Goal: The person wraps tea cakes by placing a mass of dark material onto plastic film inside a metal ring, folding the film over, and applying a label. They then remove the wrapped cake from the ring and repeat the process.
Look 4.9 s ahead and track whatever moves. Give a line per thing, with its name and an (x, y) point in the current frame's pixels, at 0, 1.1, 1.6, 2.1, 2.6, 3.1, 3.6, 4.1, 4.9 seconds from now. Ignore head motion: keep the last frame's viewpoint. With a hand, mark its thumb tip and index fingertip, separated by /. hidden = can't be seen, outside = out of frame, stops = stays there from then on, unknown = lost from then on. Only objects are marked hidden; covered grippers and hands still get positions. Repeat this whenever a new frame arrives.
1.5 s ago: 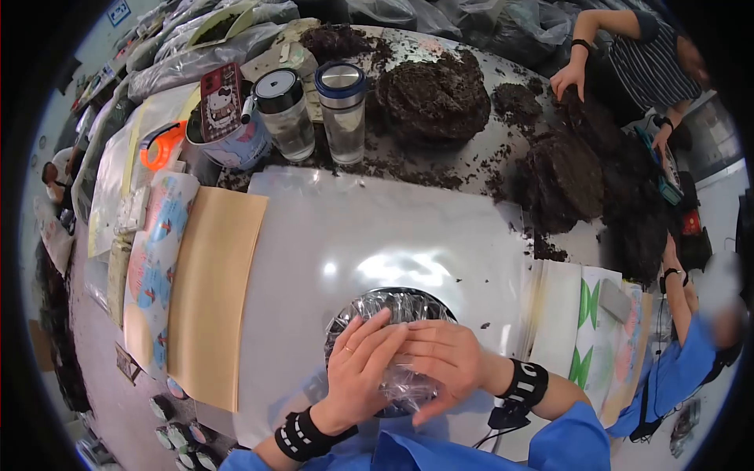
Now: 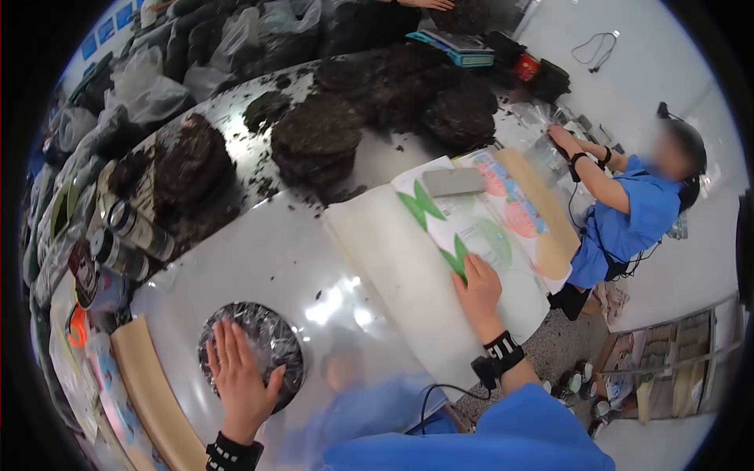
film-wrapped dark round cake: (253, 353) (256, 350) (256, 350) (262, 352) (251, 348) (249, 378) (249, 378) (249, 378) (237, 372)
metal ring mold: (253, 358) (253, 358) (253, 358) (257, 357) (235, 360) (249, 379) (249, 379) (249, 379) (280, 383)
round green label: hidden hidden (226, 365) (230, 359) (242, 360) hidden hidden hidden hidden
round pink and blue label: hidden hidden hidden hidden hidden (118, 419) (126, 461) (234, 382) (220, 385)
left hand: (277, 369)/(232, 326) (272, 363)/(230, 325) (282, 378)/(262, 341) (211, 369)/(202, 353) (180, 430)/(171, 387) (138, 427)/(130, 423) outside (248, 421)/(249, 404) (268, 426)/(245, 392)
right hand: (454, 270)/(460, 259) (456, 250)/(475, 218) (247, 387)/(229, 321) (239, 404)/(204, 363) (275, 309)/(253, 313) (271, 329)/(259, 318) (266, 322)/(283, 356) (307, 324)/(319, 349) (241, 418)/(205, 383)

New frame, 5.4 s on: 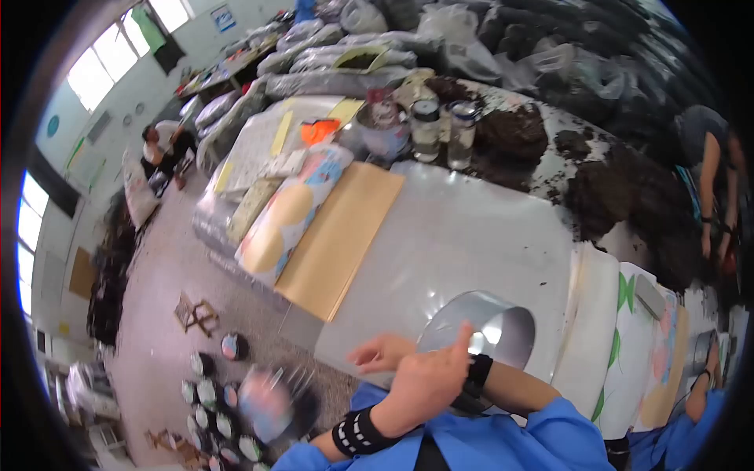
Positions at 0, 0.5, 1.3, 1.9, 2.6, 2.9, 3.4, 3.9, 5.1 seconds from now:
metal ring mold: (477, 344) (467, 309) (461, 311) (411, 381) (474, 266) (482, 268) stops
clear plastic film sheet: (454, 277) (454, 277) (454, 277) (457, 288) (456, 288) (466, 288) (476, 275) stops
dark mass of dried material: (603, 192) (603, 192) (603, 192) (603, 192) (603, 192) (603, 192) (603, 192) (603, 186) (483, 264)
left hand: (454, 362)/(470, 324) (381, 272)/(390, 281) (353, 360)/(353, 354) (356, 364)/(359, 360) (393, 354)/(390, 349) (428, 287)/(435, 249) (480, 272)/(474, 231) (479, 272)/(474, 233) (457, 298)/(466, 227)
right hand: (366, 367)/(352, 342) (518, 327)/(515, 336) (459, 363)/(482, 345) (442, 424)/(461, 411) (474, 331)/(494, 302) (488, 438)/(487, 423) (594, 242)/(604, 216) (586, 202)/(597, 185) (492, 306)/(501, 236)

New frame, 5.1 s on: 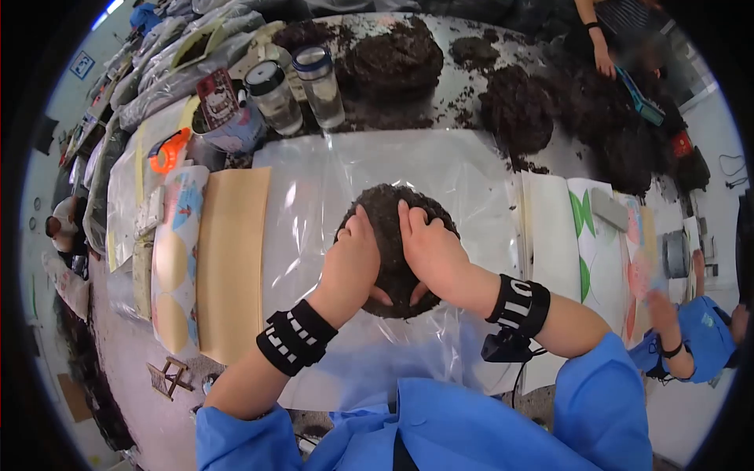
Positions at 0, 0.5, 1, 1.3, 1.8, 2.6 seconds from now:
left hand: (379, 302)/(357, 213) (375, 291)/(363, 234) (393, 299)/(419, 238) (390, 297)/(419, 237) (402, 285)/(421, 234) (418, 227)/(422, 195)
right hand: (425, 296)/(407, 207) (407, 258)/(402, 216) (477, 169)/(492, 177) (405, 100)/(426, 87) (362, 109)/(361, 101) (526, 111)/(536, 116)

